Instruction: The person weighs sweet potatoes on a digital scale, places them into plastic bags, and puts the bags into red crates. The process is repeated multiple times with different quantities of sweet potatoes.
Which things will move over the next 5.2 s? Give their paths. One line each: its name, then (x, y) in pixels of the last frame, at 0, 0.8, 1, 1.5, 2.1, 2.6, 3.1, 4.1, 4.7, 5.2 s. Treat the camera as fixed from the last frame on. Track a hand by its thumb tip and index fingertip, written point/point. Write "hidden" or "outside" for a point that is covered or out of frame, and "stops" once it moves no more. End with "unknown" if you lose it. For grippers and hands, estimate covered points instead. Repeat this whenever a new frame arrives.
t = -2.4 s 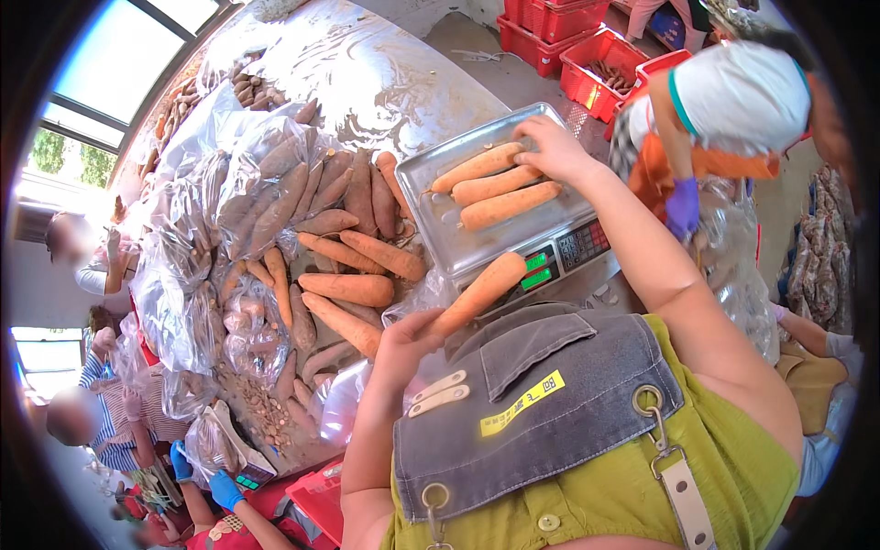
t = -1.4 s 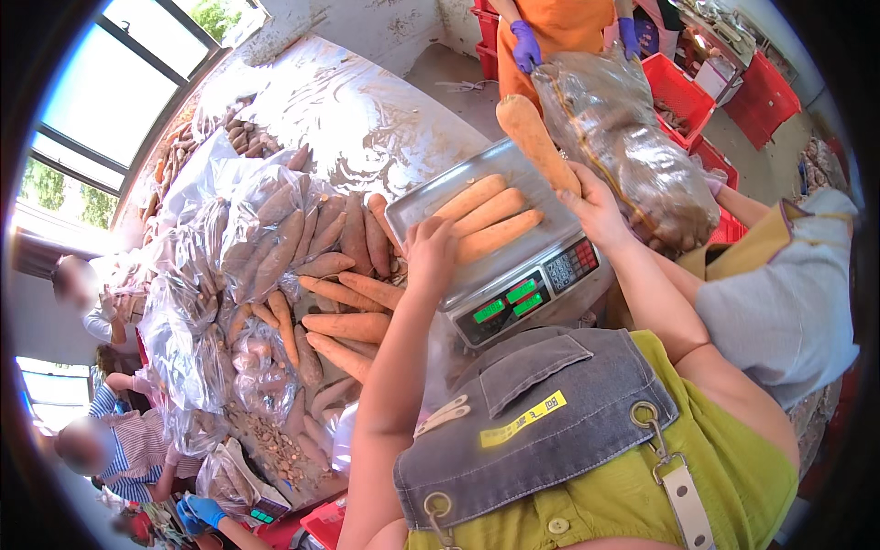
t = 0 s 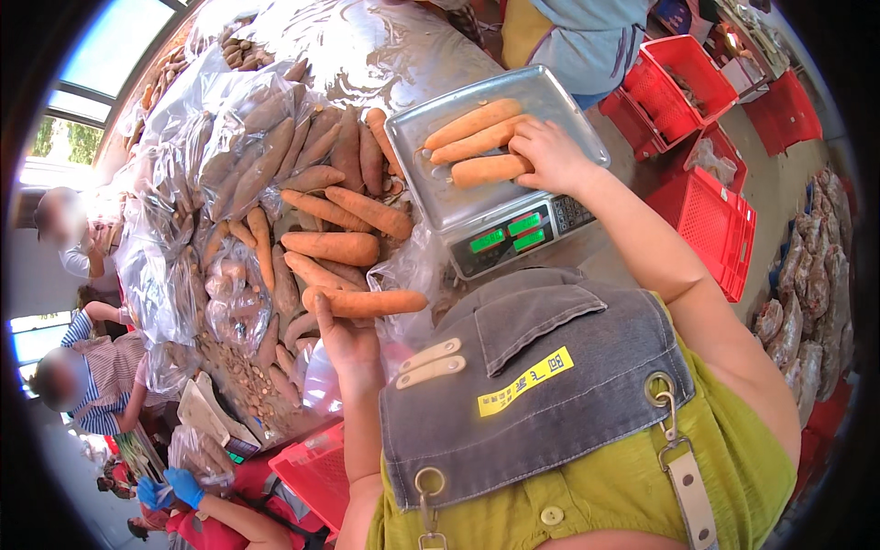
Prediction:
small tapered carrot: (473, 122) (473, 122) (473, 122) (473, 122) (473, 122) (473, 122) (473, 122) (473, 122) (458, 132) (354, 198)
slender carrot: (480, 140) (480, 140) (480, 140) (480, 140) (480, 140) (480, 140) (480, 140) (480, 140) (470, 148) (321, 205)
long carrot: (364, 302) (368, 301) (371, 292) (398, 283) (398, 283) (398, 283) (398, 283) (398, 283) (398, 283) hidden
thick carrot: (492, 169) (439, 189) (427, 202) (450, 221) (421, 294) stops
medium carrot: (261, 245) (261, 245) (261, 245) (254, 240) (302, 256) (414, 136) (456, 191) (292, 236) (331, 223) hidden
clear plastic bag with carrots: hidden hidden hidden (214, 244) (214, 244) (214, 244) (237, 245) (247, 303) (307, 326) (287, 289)
large tapered carrot: hidden hidden hidden hidden hidden hidden hidden (260, 316) (321, 323) (316, 305)
left hand: (317, 299)/(333, 288) (321, 289)/(333, 273) (327, 278)/(341, 268) (283, 265)/(284, 266) (322, 285)/(324, 275) (263, 213)/(247, 218) (265, 246)/(258, 228) (221, 302)/(224, 293) (253, 346)/(239, 310) (166, 258)/(160, 247)
right hand: (523, 173)/(516, 148) (459, 190)/(458, 201) (444, 215)/(445, 219) (477, 242)/(472, 226) (354, 273)/(344, 253) (441, 159)/(429, 135) (505, 202)/(477, 173) (342, 258)/(310, 225) (498, 150)/(466, 114) (358, 264)/(335, 220)

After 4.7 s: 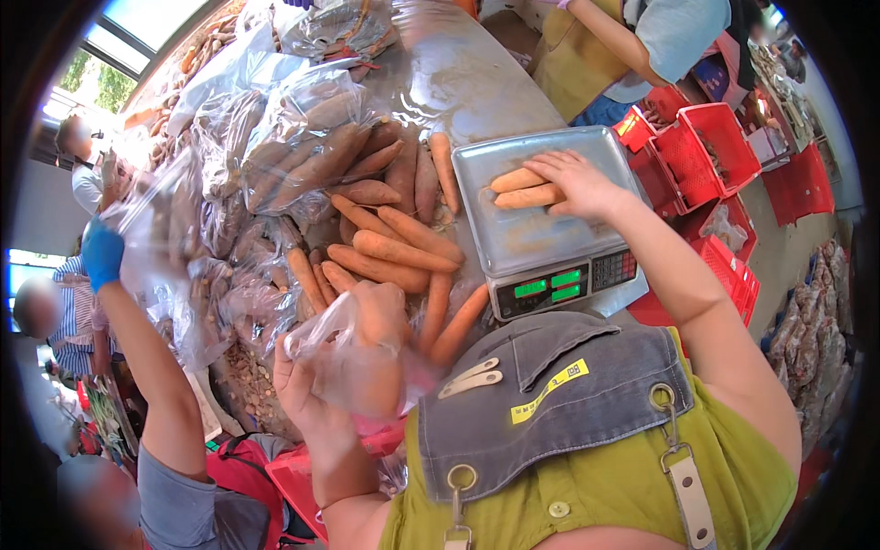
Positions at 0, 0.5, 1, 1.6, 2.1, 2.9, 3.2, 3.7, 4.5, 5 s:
small tapered carrot: (523, 179) (420, 227) (589, 180) (599, 206) (603, 216) (621, 204) (628, 199) (616, 203) (612, 217) hidden
slender carrot: (531, 197) (385, 227) (596, 201) (596, 223) (609, 235) (603, 244) (622, 214) (614, 219) (623, 235) hidden
clear plastic bag with carrots: (360, 351) (366, 320) (582, 186) (616, 213) (623, 216) (589, 213) (661, 237) (644, 247) (631, 233) (621, 230)
large tapered carrot: (377, 351) (410, 347) (517, 253) (592, 183) (604, 191) (549, 181) (549, 251) (403, 323) hidden hidden
left hand: (301, 365)/(286, 323) (245, 272)/(235, 255) (473, 156)/(479, 155) (511, 216)/(501, 207) (561, 223)/(541, 199) (554, 236)/(562, 218) (549, 280)/(512, 223) (393, 304)/(369, 289) (578, 197)/(593, 168) (594, 230)/(591, 233)
right hand: (554, 203)/(533, 163) (412, 292)/(394, 244) (605, 116)/(584, 121) (649, 210)/(647, 187) (598, 199)/(650, 168) (654, 266)/(643, 248) (681, 254)/(663, 210) (657, 242)/(661, 224) (636, 203)/(620, 177) (620, 233)/(585, 206)

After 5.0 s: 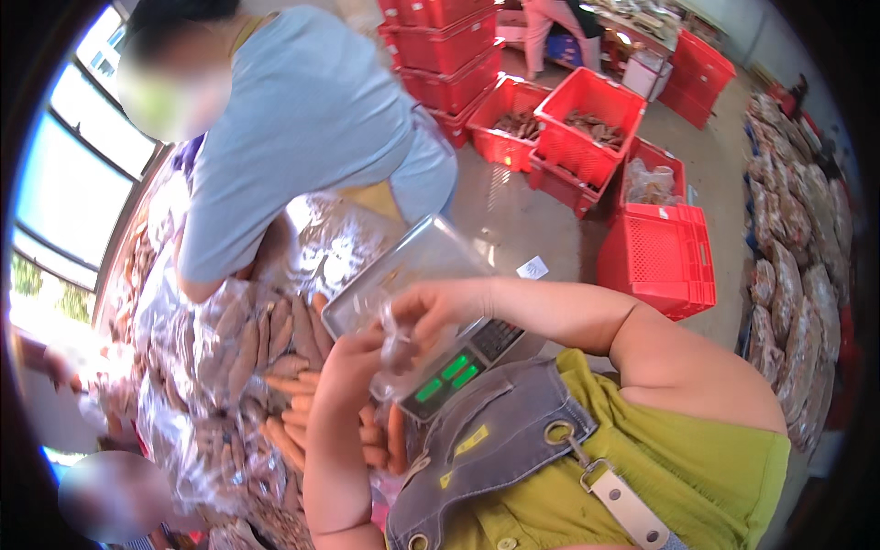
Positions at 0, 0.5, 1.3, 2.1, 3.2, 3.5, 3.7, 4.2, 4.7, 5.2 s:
clear plastic bag with carrots: (399, 355) (417, 338) (428, 329) (656, 512) hidden hidden hidden hidden hidden hidden
long straight carrot: hidden hidden hidden hidden (352, 385) (401, 307) (417, 313) (397, 295) stops
thick tapered carrot: hidden hidden hidden hidden (325, 403) (325, 403) (325, 403) (325, 403) (314, 405) (403, 327)
long thin carrot: hidden hidden hidden hidden (271, 454) (271, 454) (263, 444) (264, 438) (235, 469) (287, 460)
short carrot: hidden hidden hidden hidden (286, 446) (286, 446) (283, 439) (282, 442) (272, 487) (321, 483)
left hand: (400, 352)/(409, 350) (364, 348)/(364, 323) (430, 347)/(417, 348) (657, 524)/(658, 525) (368, 423)/(360, 412) (294, 451)/(287, 454) (291, 429)/(273, 435) (290, 424)/(272, 436) (286, 472)/(254, 473) (352, 471)/(307, 465)
right hand: (417, 346)/(379, 341) (402, 318)/(379, 310) (454, 277)/(434, 272) (422, 438)/(417, 443) (377, 404)/(364, 388) (436, 306)/(408, 286) (458, 296)/(430, 287) (441, 327)/(420, 314) (346, 413)/(322, 393) (451, 309)/(425, 302)

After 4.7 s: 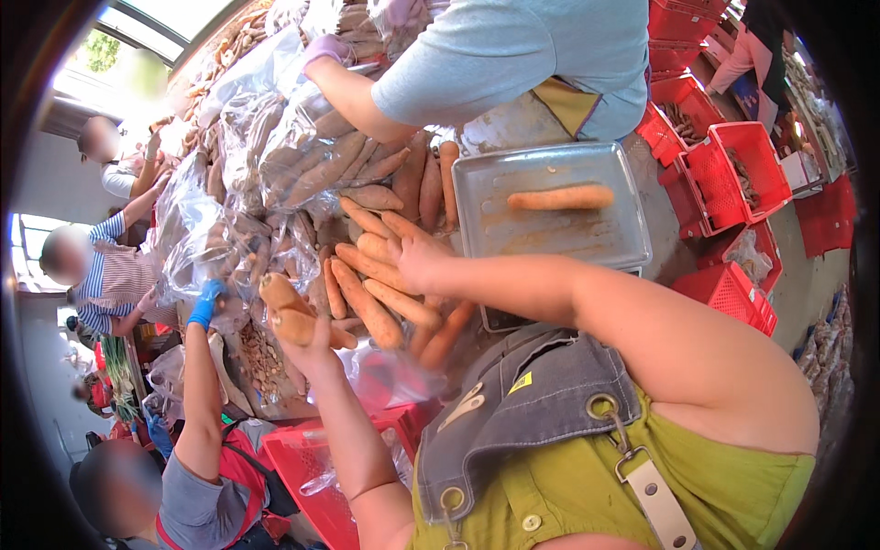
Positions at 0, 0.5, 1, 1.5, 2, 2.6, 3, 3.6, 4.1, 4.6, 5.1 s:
thick tapered carrot: (385, 250) (554, 229) (558, 206) stops
long thin carrot: (282, 294) (372, 315) (485, 334) (572, 302) (568, 246) (557, 244) (609, 187) (535, 256) (378, 295) (303, 279) (303, 279)
short carrot: (305, 329) (383, 356) (485, 374) (599, 337) (512, 348) (508, 350) (559, 258) (576, 239) (557, 240) (552, 237) (547, 235)
left hand: (320, 313)/(278, 297) (405, 348)/(354, 317) (475, 371)/(452, 321) (577, 327)/(590, 282) (505, 339)/(492, 330) (499, 356)/(488, 336) (568, 264)/(578, 242) (493, 288)/(499, 272) (349, 306)/(352, 297) (400, 324)/(391, 320) (415, 307)/(398, 303)
right hand: (410, 276)/(397, 242) (592, 243)/(576, 220) (649, 257)/(648, 244) (597, 301)/(588, 278) (615, 257)/(618, 239) (606, 258)/(605, 237) (638, 238)/(641, 212) (601, 289)/(593, 256) (586, 257)/(581, 239) (596, 230)/(595, 213) (578, 247)/(572, 224)

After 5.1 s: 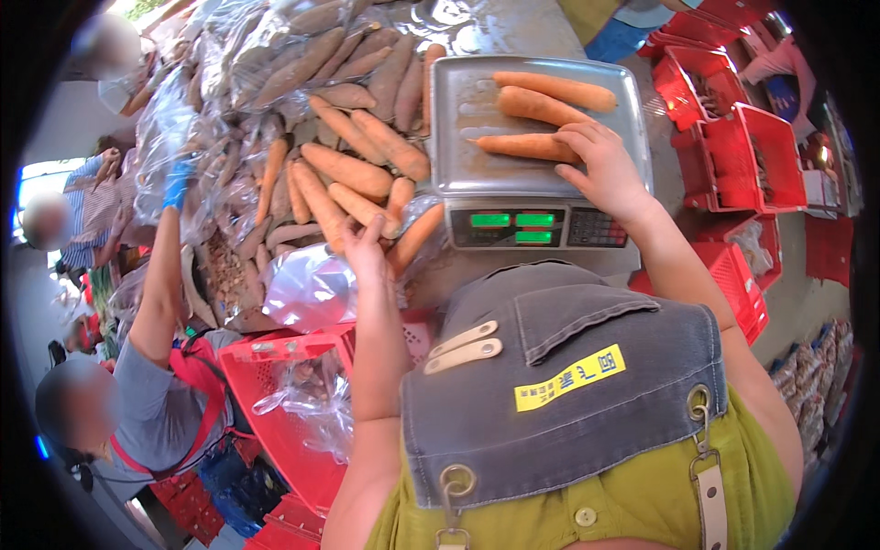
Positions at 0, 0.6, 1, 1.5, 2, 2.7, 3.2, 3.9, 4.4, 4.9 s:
short carrot: (529, 146) (565, 147) (536, 150) (534, 136) (521, 145) (510, 165) (510, 165) (510, 165) (510, 165) (534, 161)
small pale carrot: (362, 208) (337, 200) hidden hidden hidden hidden hidden hidden hidden hidden
pointed carrot: (346, 131) (346, 131) (346, 131) (344, 131) (297, 162) (333, 128) stops
clear plastic bag: (309, 287) (309, 287) (309, 287) (309, 287) (309, 287) (319, 281) (281, 244) (271, 246) (268, 285) (375, 191)
left hand: (378, 215)/(362, 211) (328, 211)/(310, 199) (351, 153)/(340, 149) (342, 121)/(336, 127) (298, 152)/(293, 150) (268, 250)/(272, 258) (257, 243)/(257, 233) (211, 255)/(211, 258) (250, 245)/(247, 247) (281, 233)/(285, 227)
right hand: (566, 166)/(561, 138) (596, 174)/(593, 142) (571, 172)/(570, 142) (570, 160)/(555, 80) (562, 159)/(536, 92) (503, 179)/(493, 125) (406, 227)/(394, 197) (310, 231)/(318, 229) (283, 269)/(285, 262) (483, 163)/(503, 166)

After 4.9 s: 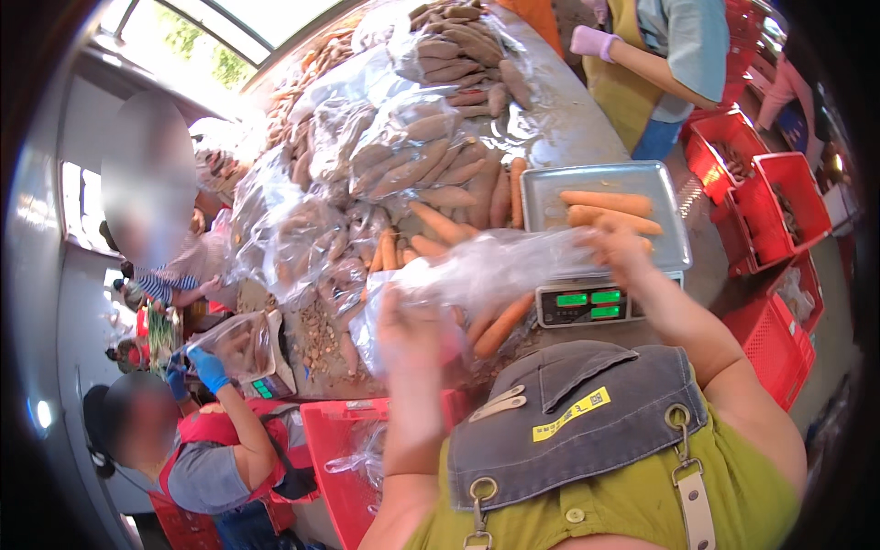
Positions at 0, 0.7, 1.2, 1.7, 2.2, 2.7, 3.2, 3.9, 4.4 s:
long straight carrot: (606, 203) (617, 200) (601, 206) (602, 199) (602, 199) (602, 199) (588, 187) (676, 187) (692, 190)
thick tapered carrot: (613, 220) (621, 224) (602, 238) (592, 237) (528, 177) (648, 256) (640, 228) (625, 224) (647, 213)
short carrot: (600, 246) (612, 245) (591, 258) (581, 255) (548, 190) (652, 263) (637, 248) (628, 241) (643, 224)
clear plastic bag: (495, 268) (733, 245) (708, 218) (675, 234) (663, 237) (672, 254) (667, 233) (654, 221) (658, 198)
left hand: (425, 292)/(425, 289) (601, 246)/(619, 193) (576, 257)/(602, 212) (566, 255)/(573, 232) (561, 216)/(560, 194) (635, 261)/(644, 243) (548, 205)/(549, 186) (569, 236)/(574, 223) (592, 165)/(571, 158)
right hand: (566, 250)/(580, 251) (766, 245)/(756, 238) (734, 206)/(726, 198) (710, 213)/(713, 223) (697, 225)/(697, 234) (728, 254)/(721, 243) (711, 246)/(706, 210) (723, 260)/(720, 226) (725, 174)/(714, 132)

